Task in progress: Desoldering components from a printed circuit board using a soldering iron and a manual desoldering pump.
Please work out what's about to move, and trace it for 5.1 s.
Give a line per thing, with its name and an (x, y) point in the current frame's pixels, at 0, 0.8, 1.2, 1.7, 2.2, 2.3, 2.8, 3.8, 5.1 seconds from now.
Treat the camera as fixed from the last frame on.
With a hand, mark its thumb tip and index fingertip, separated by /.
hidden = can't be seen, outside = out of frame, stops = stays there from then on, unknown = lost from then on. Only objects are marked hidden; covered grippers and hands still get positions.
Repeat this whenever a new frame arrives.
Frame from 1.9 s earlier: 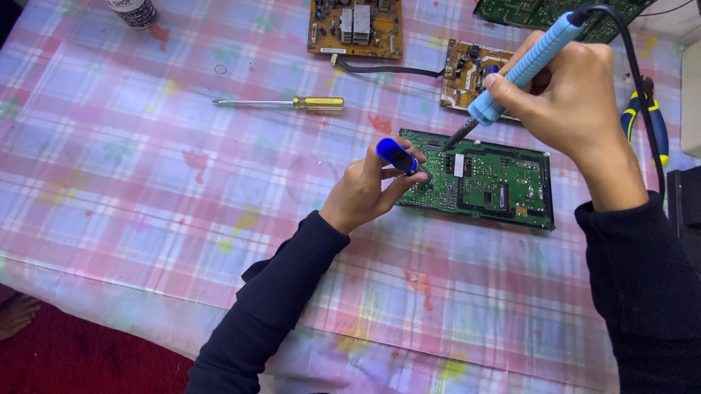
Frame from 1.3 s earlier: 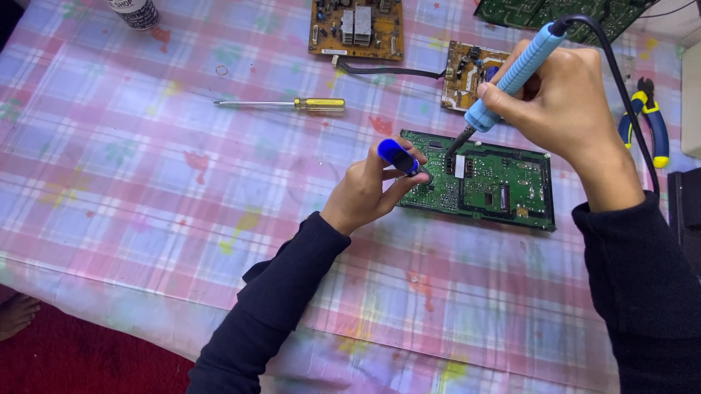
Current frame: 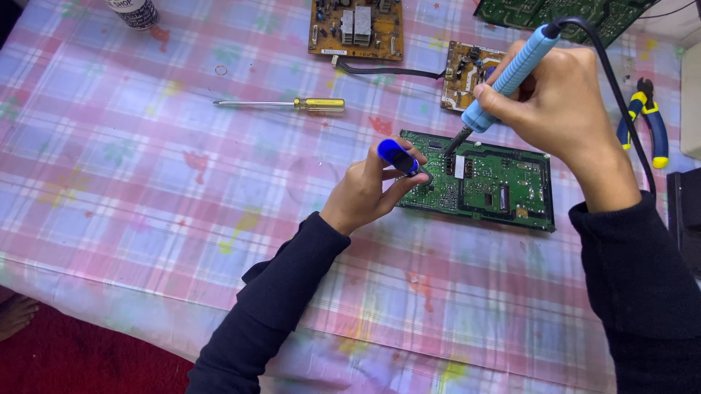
light blue soldering iron: (506, 83) (493, 83) (503, 78) (487, 91) (521, 79) (527, 81) (530, 82) (557, 213) (533, 236)
right hand: (478, 87)/(498, 96) (471, 100)/(477, 98) (479, 99)/(486, 95) (469, 114)/(471, 110) (501, 85)/(512, 87) (505, 85)/(515, 89) (511, 84)/(524, 86) (542, 195)/(554, 199) (517, 226)/(525, 223)

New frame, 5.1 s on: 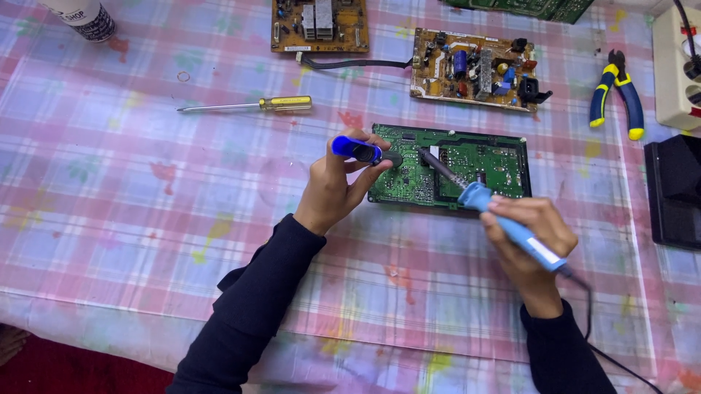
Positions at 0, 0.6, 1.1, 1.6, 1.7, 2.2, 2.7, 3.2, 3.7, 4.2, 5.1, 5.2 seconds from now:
light blue soldering iron: (502, 221) (521, 211) (518, 210) (512, 212) (521, 207) (533, 195) (532, 199) (499, 229) (508, 224) (496, 221) (496, 99) (493, 97)
right hand: (485, 212)/(493, 209) (508, 201)/(513, 197) (503, 201)/(508, 197) (501, 201)/(507, 198) (509, 193)/(515, 191) (521, 177)/(526, 181) (523, 180)/(526, 184) (475, 212)/(488, 209) (484, 207)/(495, 208) (476, 199)/(485, 205) (473, 89)/(485, 109) (470, 91)/(483, 108)

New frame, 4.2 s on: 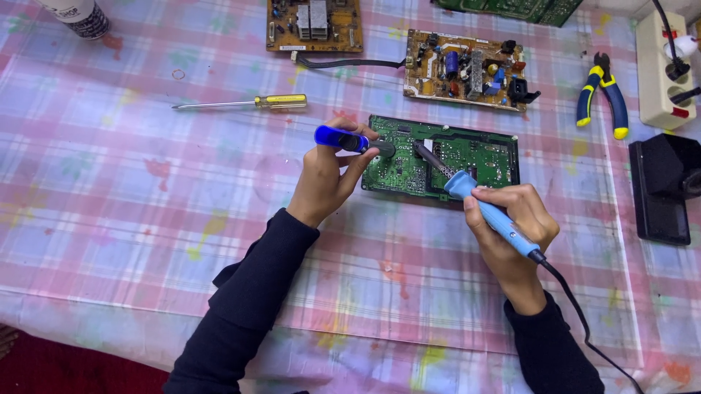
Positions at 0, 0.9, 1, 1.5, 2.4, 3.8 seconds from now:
light blue soldering iron: (486, 212) (485, 93) (483, 92) (471, 67) (450, 73) (521, 177)
blue desoldering pump: (352, 141) (348, 140) (349, 140) (350, 141) (350, 142) (363, 120)
left hand: (373, 150)/(355, 131) (370, 151)/(353, 128) (371, 151)/(353, 129) (372, 154)/(356, 131) (372, 155)/(355, 133) (384, 129)/(365, 111)
right hand: (467, 191)/(475, 196) (463, 84)/(475, 104) (460, 86)/(473, 102) (446, 74)/(458, 85) (433, 87)/(436, 92) (506, 164)/(513, 165)

